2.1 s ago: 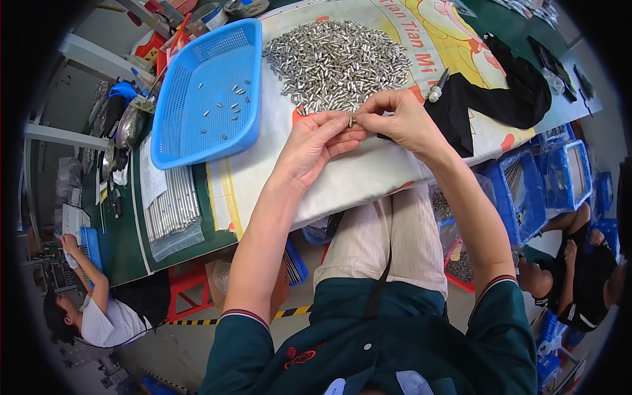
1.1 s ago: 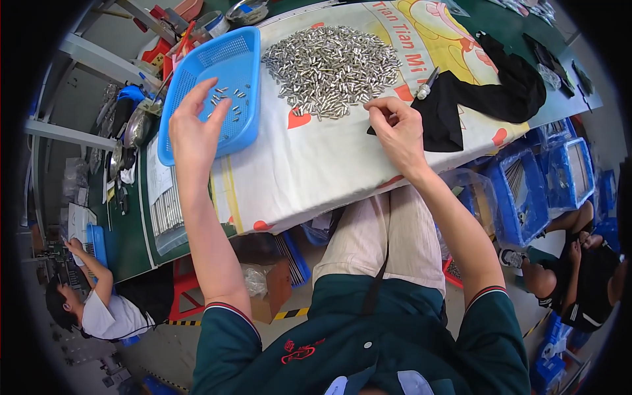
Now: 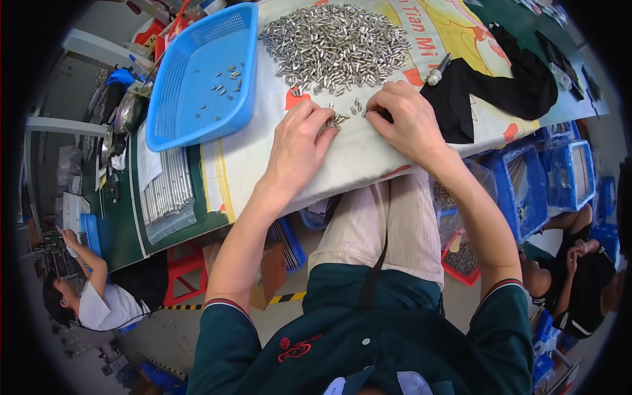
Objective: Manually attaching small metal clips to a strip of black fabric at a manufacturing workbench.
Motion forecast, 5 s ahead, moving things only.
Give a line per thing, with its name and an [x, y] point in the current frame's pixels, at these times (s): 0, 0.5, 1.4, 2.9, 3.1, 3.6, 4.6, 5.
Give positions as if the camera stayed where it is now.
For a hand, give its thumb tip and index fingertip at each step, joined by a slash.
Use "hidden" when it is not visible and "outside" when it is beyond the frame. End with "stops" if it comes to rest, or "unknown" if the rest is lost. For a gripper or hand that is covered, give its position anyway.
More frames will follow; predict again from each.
left hand: [329, 133]/[328, 119] [322, 127]/[324, 123] [319, 135]/[323, 126] [319, 127]/[322, 123] [306, 113]/[303, 109] [315, 110]/[313, 108] [293, 125]/[293, 123] [300, 113]/[302, 109]
right hand: [372, 114]/[374, 107] [385, 103]/[386, 99] [369, 119]/[369, 117] [353, 127]/[351, 123] [360, 125]/[357, 126] stops

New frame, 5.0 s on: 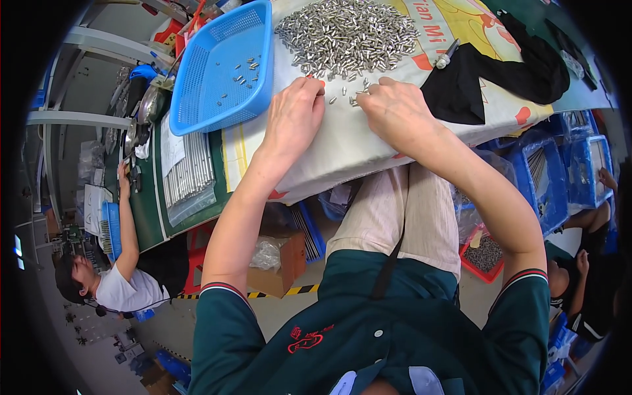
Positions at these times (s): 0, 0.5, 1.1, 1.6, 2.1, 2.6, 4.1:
bunch of small metal sleeves: hidden [372, 73] [371, 76] [372, 76] [372, 86] [370, 84] hidden
left hand: [315, 98]/[317, 95] [360, 75]/[363, 71] [360, 78]/[363, 70] [361, 80]/[367, 70] [361, 81]/[371, 82] [356, 78]/[371, 83] [337, 99]/[335, 96]
right hand: [373, 110]/[371, 108] [374, 79]/[375, 73] [372, 82]/[371, 74] [374, 82]/[374, 76] [373, 80]/[376, 90] [369, 78]/[379, 92] [446, 37]/[450, 38]

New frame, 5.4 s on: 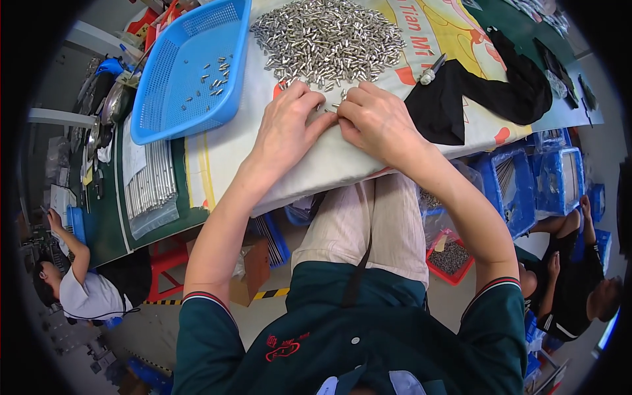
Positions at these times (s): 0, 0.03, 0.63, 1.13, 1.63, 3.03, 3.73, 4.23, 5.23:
left hand: [320, 117]/[320, 105] [321, 117]/[320, 106] [317, 110]/[310, 104] [310, 106]/[308, 103] [304, 105]/[298, 107] [331, 94]/[334, 84] [330, 96]/[333, 79] [327, 99]/[337, 93] [329, 103]/[339, 97]
right hand: [344, 120]/[348, 116] [345, 120]/[348, 115] [342, 107]/[347, 103] [342, 100]/[340, 99] [330, 111]/[330, 108] [347, 98]/[346, 88] [345, 98]/[342, 89] [340, 104]/[345, 103] [338, 105]/[343, 107]

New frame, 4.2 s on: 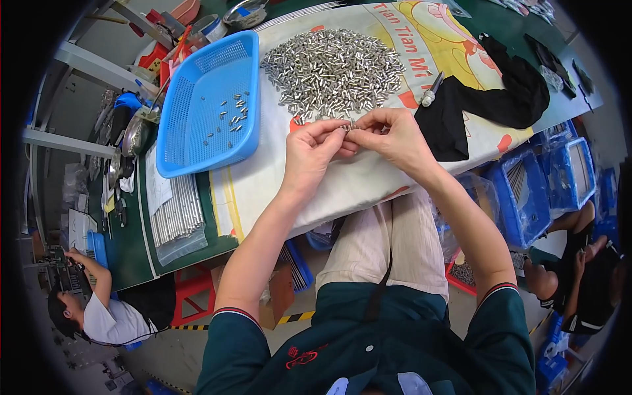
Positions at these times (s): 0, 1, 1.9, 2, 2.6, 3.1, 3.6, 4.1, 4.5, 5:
bunch of small metal sleeves: [350, 126] [347, 128] [349, 130] [349, 130] [345, 132] [343, 133] stops
left hand: [339, 130]/[347, 124] [341, 134]/[349, 128] [333, 129]/[348, 129] [332, 130]/[348, 129] [327, 130]/[344, 131] [326, 131]/[344, 132] [324, 127]/[346, 128] [328, 123]/[338, 131] stops
right hand: [350, 134]/[355, 133] [349, 136]/[354, 137] [356, 126]/[360, 138] [356, 126]/[360, 138] [355, 128]/[358, 139] [353, 131]/[357, 140] [343, 138]/[340, 127] stops

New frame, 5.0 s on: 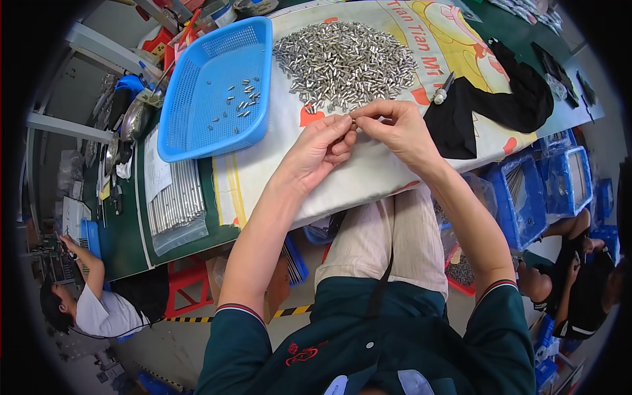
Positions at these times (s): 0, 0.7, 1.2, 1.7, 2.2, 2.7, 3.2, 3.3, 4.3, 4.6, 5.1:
bunch of small metal sleeves: [354, 121] hidden hidden hidden hidden hidden hidden [239, 82] hidden hidden hidden
left hand: [344, 117]/[353, 126] [339, 117]/[352, 125] [306, 102]/[322, 108] [352, 107]/[357, 110] [354, 108]/[357, 111] [350, 109]/[354, 113] [259, 77]/[274, 70] [233, 64]/[249, 56] [348, 127]/[346, 123] [344, 126]/[342, 121] [336, 121]/[333, 119]
right hand: [358, 122]/[349, 118] [420, 80]/[420, 76] [373, 125]/[376, 119] [372, 109]/[369, 102] [367, 112]/[360, 105] [370, 115]/[362, 107] [402, 102]/[398, 95] [399, 102]/[396, 97] [369, 109]/[371, 112] [372, 109]/[371, 108] [358, 110]/[357, 108]

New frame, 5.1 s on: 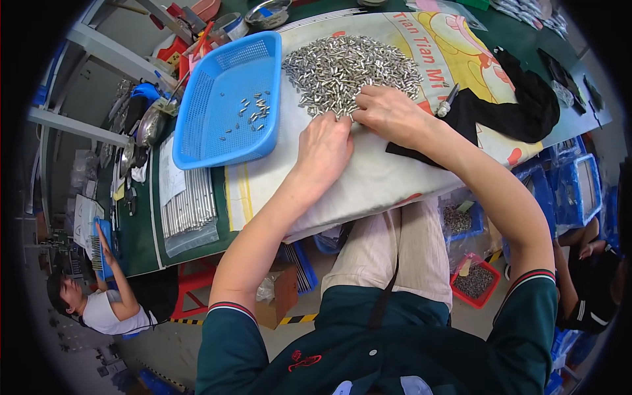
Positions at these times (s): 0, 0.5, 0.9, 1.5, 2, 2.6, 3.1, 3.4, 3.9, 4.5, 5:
bunch of small metal sleeves: hidden hidden hidden [363, 104] [369, 115] [371, 115] [368, 115] [367, 117] stops
left hand: [343, 134]/[340, 131] [337, 129]/[338, 127] [335, 133]/[338, 130] [357, 109]/[355, 103] [361, 119]/[363, 113] [359, 118]/[363, 107] [358, 117]/[364, 108] [356, 117]/[364, 114] [359, 120]/[364, 117] [355, 120]/[364, 118] [354, 121]/[364, 116]
right hand: [364, 123]/[363, 120] [362, 121]/[362, 118] [360, 122]/[357, 121] [370, 113]/[369, 106] [372, 119]/[370, 112] [370, 123]/[370, 113] [367, 122]/[371, 117] [365, 126]/[369, 122] stops

